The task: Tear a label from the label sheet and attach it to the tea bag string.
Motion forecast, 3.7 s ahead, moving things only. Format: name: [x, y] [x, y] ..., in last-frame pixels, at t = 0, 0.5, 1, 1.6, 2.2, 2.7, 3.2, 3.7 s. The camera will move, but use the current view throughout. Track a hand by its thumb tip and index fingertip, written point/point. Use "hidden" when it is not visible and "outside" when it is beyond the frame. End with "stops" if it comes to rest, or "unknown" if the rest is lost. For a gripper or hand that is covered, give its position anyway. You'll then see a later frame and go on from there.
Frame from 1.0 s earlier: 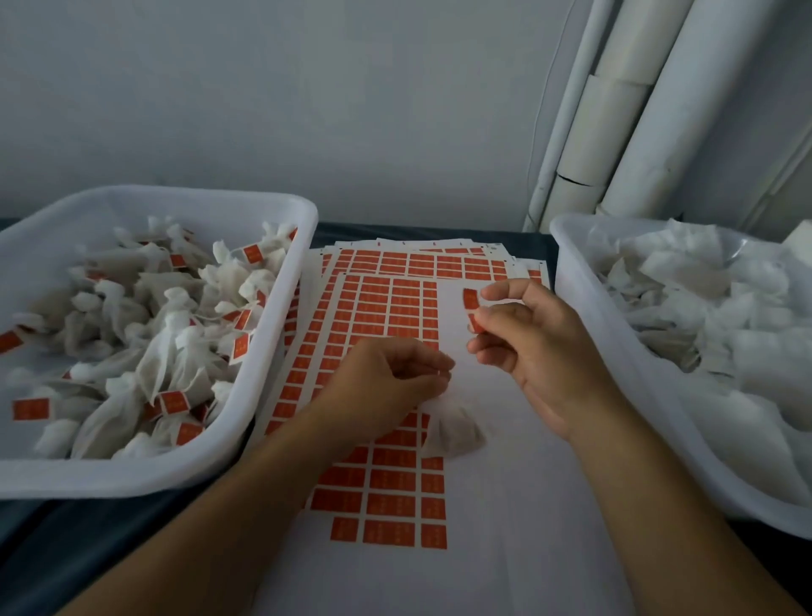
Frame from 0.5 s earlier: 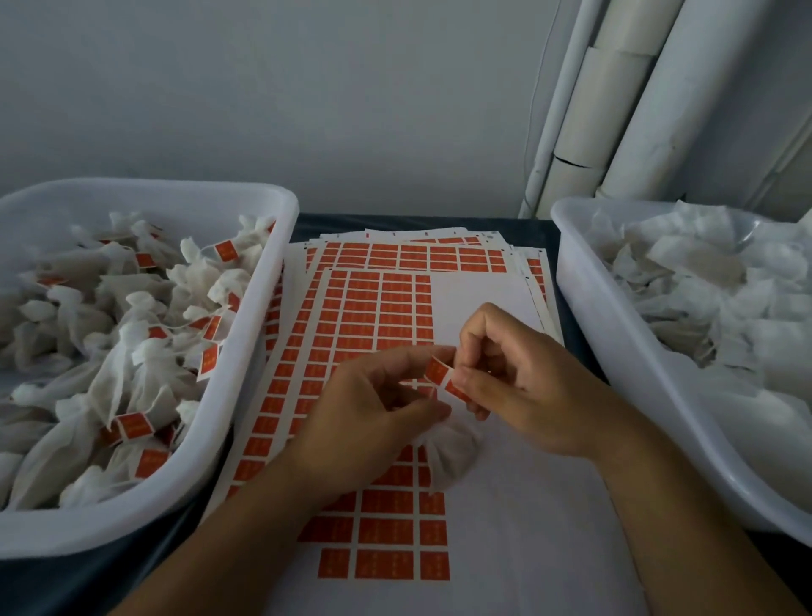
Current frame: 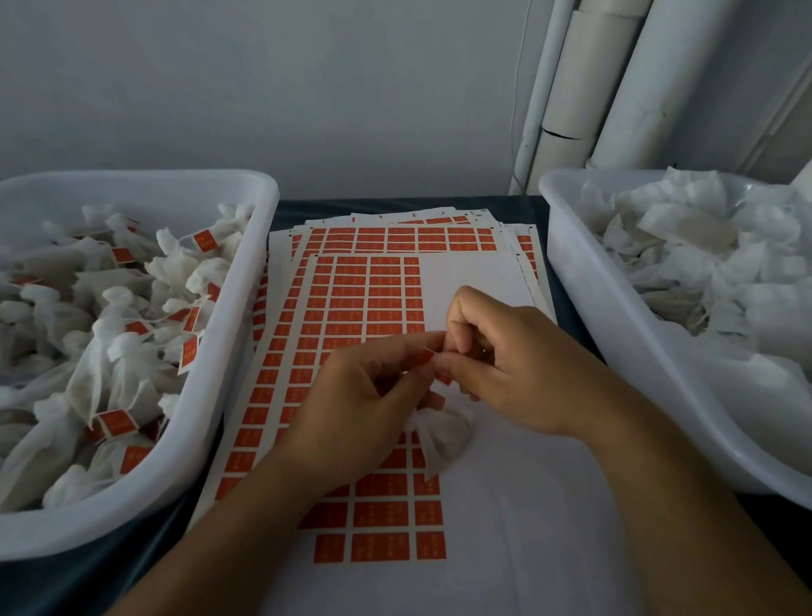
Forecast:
white tea bag with string: [443, 436] [422, 428] [423, 420] [393, 392] [391, 390] [407, 396] [373, 337] outside
small orange label: [429, 365] [413, 349] [398, 337] [421, 332] [416, 331] [428, 340] [414, 336] [27, 296]
left hand: [429, 362]/[460, 331] [415, 351]/[422, 295] [423, 341]/[408, 296] [423, 335]/[411, 314] [408, 333]/[410, 331] [426, 339]/[419, 335] [401, 303]/[399, 279] [1, 280]/outside
right hand: [437, 357]/[465, 353] [422, 342]/[426, 327] [414, 327]/[416, 326] [424, 314]/[428, 306] [424, 314]/[437, 283] [426, 311]/[420, 320] [453, 269]/[423, 282] [460, 288]/[433, 293]

